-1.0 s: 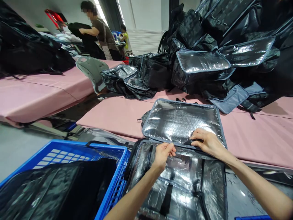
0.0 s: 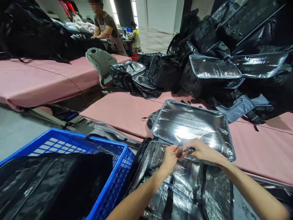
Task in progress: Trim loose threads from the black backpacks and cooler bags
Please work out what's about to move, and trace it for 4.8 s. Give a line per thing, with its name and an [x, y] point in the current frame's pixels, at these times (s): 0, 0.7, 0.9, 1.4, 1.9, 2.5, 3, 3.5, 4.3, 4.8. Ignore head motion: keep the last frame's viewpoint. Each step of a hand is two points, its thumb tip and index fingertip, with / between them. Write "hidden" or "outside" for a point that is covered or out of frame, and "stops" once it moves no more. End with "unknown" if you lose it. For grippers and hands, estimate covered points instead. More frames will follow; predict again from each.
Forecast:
camouflage cooler backpack with foil lining: [188, 161] [185, 150] [184, 145] [180, 140] [176, 139] [177, 140] [176, 141] [175, 140] [175, 141] [173, 142]
black thread snips: [189, 150] [187, 135] [180, 120] [166, 111] [164, 114] [168, 115] [165, 114] [165, 114] [167, 110] [161, 111]
left hand: [185, 148]/[183, 154] [156, 116]/[155, 114] [157, 111]/[155, 115] [154, 108]/[154, 111] [152, 105]/[152, 109] [150, 108]/[150, 110] [149, 109]/[149, 112] [149, 109]/[150, 112] [130, 113]/[130, 113] [157, 129]/[157, 129]
right hand: [185, 151]/[181, 154] [182, 137]/[180, 136] [174, 123]/[175, 119] [165, 111]/[166, 112] [164, 114]/[165, 115] [164, 115]/[165, 116] [163, 114]/[165, 115] [163, 114]/[164, 115] [163, 111]/[165, 109] [158, 113]/[163, 115]

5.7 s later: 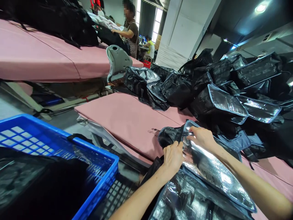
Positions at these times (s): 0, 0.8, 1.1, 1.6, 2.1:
black thread snips: [190, 133] [185, 136] [185, 127] [191, 125] [190, 130]
left hand: [179, 149]/[182, 146] [179, 150]/[182, 147] [179, 151]/[182, 148] [184, 141]/[185, 140] [182, 145]/[185, 142]
right hand: [187, 137]/[189, 133] [188, 136]/[190, 137] [183, 129]/[188, 132] [187, 130]/[191, 135] [190, 133]/[192, 134]

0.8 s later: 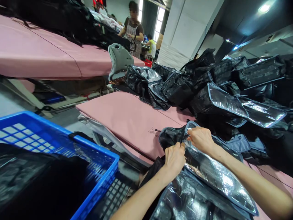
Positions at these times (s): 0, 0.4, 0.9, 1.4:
black thread snips: [187, 136] [187, 128] [192, 125] [192, 130]
left hand: [181, 151]/[183, 147] [181, 151]/[183, 149] [185, 142]/[186, 141] [184, 145]/[186, 143]
right hand: [190, 137]/[191, 137] [184, 129]/[189, 133] [188, 130]/[192, 135] [191, 134]/[194, 134]

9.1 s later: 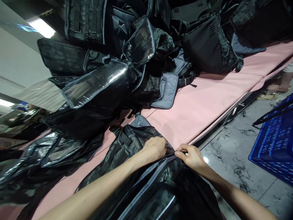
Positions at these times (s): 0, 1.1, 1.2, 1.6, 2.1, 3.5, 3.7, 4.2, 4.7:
camouflage cooler backpack with foil lining: [149, 177] [150, 177] [150, 177] [149, 176] [134, 206] outside outside outside outside
black thread snips: [182, 152] [186, 155] [188, 153] [184, 151] [164, 151] [145, 190] [170, 182] outside outside
left hand: [164, 149]/[164, 150] [167, 144]/[167, 147] [170, 142]/[172, 137] [163, 163]/[164, 163] unknown
right hand: [176, 153]/[176, 155] [179, 154]/[180, 158] [185, 150]/[186, 154] [178, 154]/[175, 154] [163, 153]/[165, 162] [144, 197]/[145, 202] [150, 195]/[153, 194] outside outside

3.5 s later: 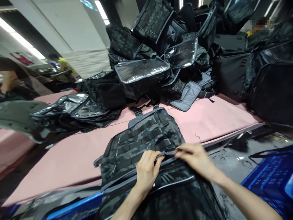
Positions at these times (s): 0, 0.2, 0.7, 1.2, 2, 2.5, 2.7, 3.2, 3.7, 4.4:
camouflage cooler backpack with foil lining: [153, 168] [147, 175] [144, 180] [145, 181] [139, 179] [137, 178] [139, 175] [138, 173] [139, 171] [139, 169]
black thread snips: [179, 151] [204, 148] [180, 176] [174, 167] [172, 156] [176, 138] [172, 138] [172, 136] [164, 128] [163, 128]
left hand: [160, 158]/[162, 156] [155, 163]/[158, 164] [161, 169]/[164, 167] [172, 164]/[178, 163] [97, 182]/[95, 187] [162, 143]/[163, 141] [162, 141]/[162, 143] [159, 138]/[159, 142] [151, 128]/[154, 131] [150, 124]/[152, 126]
right hand: [179, 154]/[176, 158] [187, 152]/[185, 154] [170, 178]/[167, 184] [166, 168]/[160, 172] [170, 158]/[166, 158] [173, 139]/[175, 136] [171, 138]/[173, 137] [171, 136]/[174, 136] [165, 130]/[167, 127] [164, 128]/[167, 129]

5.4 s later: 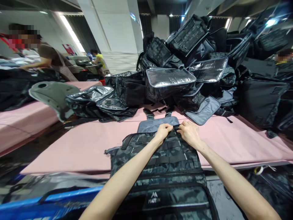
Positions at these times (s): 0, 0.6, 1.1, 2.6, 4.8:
camouflage cooler backpack with foil lining: [157, 176] [157, 175] [156, 172] [155, 173] outside
black thread snips: [179, 128] [190, 133] [197, 124] [192, 130] hidden
left hand: [172, 127]/[172, 131] [172, 139]/[175, 136] [185, 131]/[188, 131] [183, 132]/[185, 131] unknown
right hand: [179, 129]/[181, 130] [188, 133]/[189, 136] [190, 125]/[192, 130] [192, 132]/[193, 130] unknown

